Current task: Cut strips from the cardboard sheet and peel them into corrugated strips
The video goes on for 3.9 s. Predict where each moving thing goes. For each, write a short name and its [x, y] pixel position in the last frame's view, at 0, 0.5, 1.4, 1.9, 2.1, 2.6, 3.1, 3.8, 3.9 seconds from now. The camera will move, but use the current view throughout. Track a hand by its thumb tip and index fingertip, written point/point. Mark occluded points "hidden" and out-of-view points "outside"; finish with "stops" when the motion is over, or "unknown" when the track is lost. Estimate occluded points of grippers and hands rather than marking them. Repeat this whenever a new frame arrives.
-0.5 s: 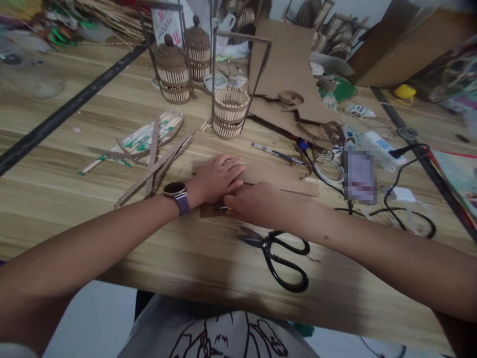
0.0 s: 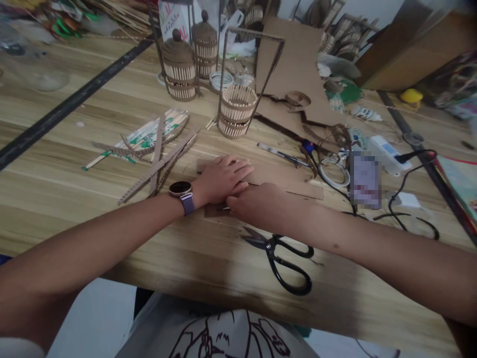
yellow and black utility knife: [227, 209] [231, 208] [239, 206] [230, 209] [227, 210] [285, 210] [222, 209] stops

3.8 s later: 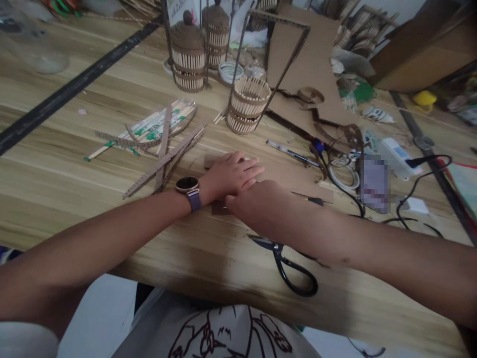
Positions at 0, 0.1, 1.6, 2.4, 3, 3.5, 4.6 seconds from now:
right hand: [249, 205]/[244, 208] [250, 205]/[244, 207] [247, 206]/[238, 206] [259, 208]/[250, 209] [246, 206]/[240, 210] stops

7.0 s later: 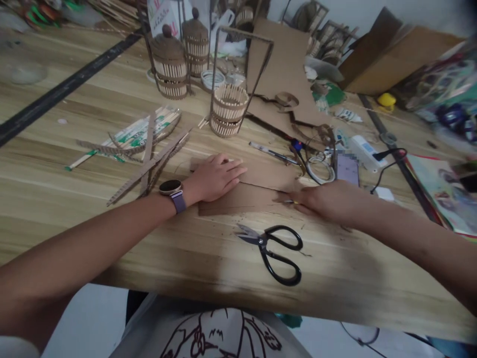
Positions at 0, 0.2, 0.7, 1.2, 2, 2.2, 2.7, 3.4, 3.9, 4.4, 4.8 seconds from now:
yellow and black utility knife: [297, 204] [287, 162] [299, 166] stops
black scissors: [271, 247] [271, 247] [271, 247] [271, 247] [271, 247] [271, 247] [271, 247] [271, 247] [271, 247] [277, 243] [334, 224]
wide tapered cardboard sheet: [242, 199] [242, 199] [237, 194] [243, 191] [251, 183] [255, 182] [255, 165] [258, 183] [261, 202] [272, 181] [241, 195]
left hand: [239, 180]/[246, 169] [237, 179]/[242, 165] [235, 170]/[238, 165] [213, 209]/[215, 193] [212, 166]/[206, 171] [231, 171]/[221, 177] [232, 163]/[222, 161] [232, 182]/[223, 178] [226, 203]/[227, 196] [225, 197]/[240, 180] [219, 212]/[241, 201]
right hand: [294, 203]/[288, 200] [279, 171]/[284, 166] [263, 196]/[262, 184] [298, 205]/[292, 194] [317, 185]/[306, 183] [294, 178]/[290, 179] [278, 168]/[277, 166] [280, 192]/[277, 186] [300, 235]/[300, 223] [285, 252]/[279, 242] [333, 225]/[331, 221]

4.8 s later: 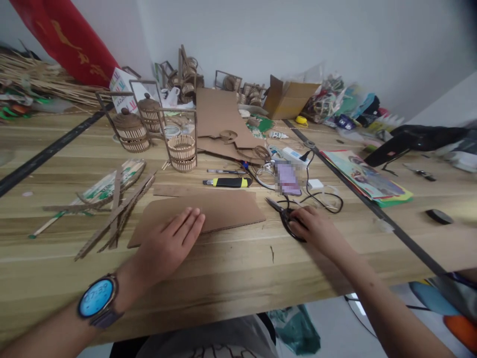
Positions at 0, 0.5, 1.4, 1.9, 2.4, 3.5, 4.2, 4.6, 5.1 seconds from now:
yellow and black utility knife: [228, 183] [225, 182] [270, 218] [290, 238] [290, 235] [283, 249] [279, 243] [276, 243] [276, 239]
wide tapered cardboard sheet: [203, 215] [198, 225] [203, 223] [205, 224] [201, 224] stops
left hand: [185, 234]/[204, 219] [191, 247]/[203, 235] [199, 244]/[202, 241] [207, 244]/[210, 218] [205, 249]/[214, 205] [202, 252]/[222, 234] [215, 252]/[234, 238] [219, 253]/[237, 240] [222, 247]/[239, 233]
right hand: [290, 219]/[289, 217] [236, 188]/[233, 180] [271, 222]/[270, 234] [288, 236]/[293, 259] [287, 253]/[285, 236] [288, 261]/[270, 243] [284, 256]/[269, 237] [275, 257]/[266, 238] [276, 253]/[268, 233]

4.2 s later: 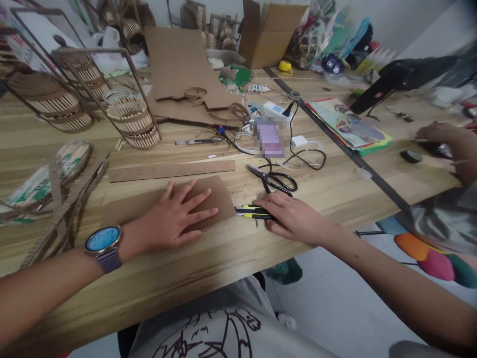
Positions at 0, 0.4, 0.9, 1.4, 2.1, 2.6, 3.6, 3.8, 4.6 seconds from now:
yellow and black utility knife: [259, 212] [257, 214] [257, 210] [256, 211] [257, 207] [252, 209] [244, 217] [242, 218] [230, 225]
left hand: [198, 230]/[217, 213] [202, 230]/[220, 214] [204, 224]/[221, 207] [206, 221]/[220, 204] [204, 209]/[215, 196] stops
right hand: [268, 220]/[252, 205] [259, 222]/[250, 206] [260, 219]/[252, 201] [259, 221]/[251, 202] [260, 215]/[254, 199] [256, 218]/[251, 201] [249, 224]/[242, 207] [248, 226]/[240, 209] [237, 235]/[229, 215]

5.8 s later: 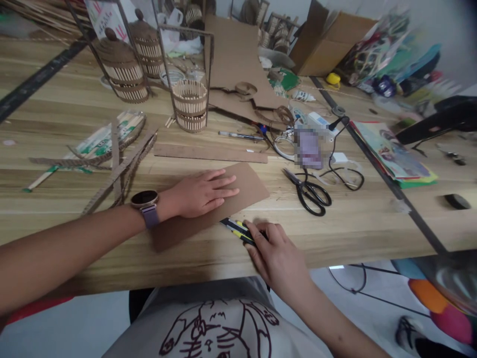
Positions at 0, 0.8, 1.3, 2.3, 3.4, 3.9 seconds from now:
yellow and black utility knife: [242, 233] [230, 245] [251, 239] [285, 218] [295, 211] [291, 220]
left hand: [223, 201]/[237, 192] [223, 200]/[238, 191] [223, 190]/[218, 168] [211, 156]/[206, 172] [219, 166]/[206, 172] [220, 170]/[203, 173]
right hand: [249, 244]/[246, 221] [239, 252]/[233, 230] [260, 252]/[254, 229] [287, 230]/[287, 206] [300, 218]/[289, 200] [299, 228]/[286, 209]

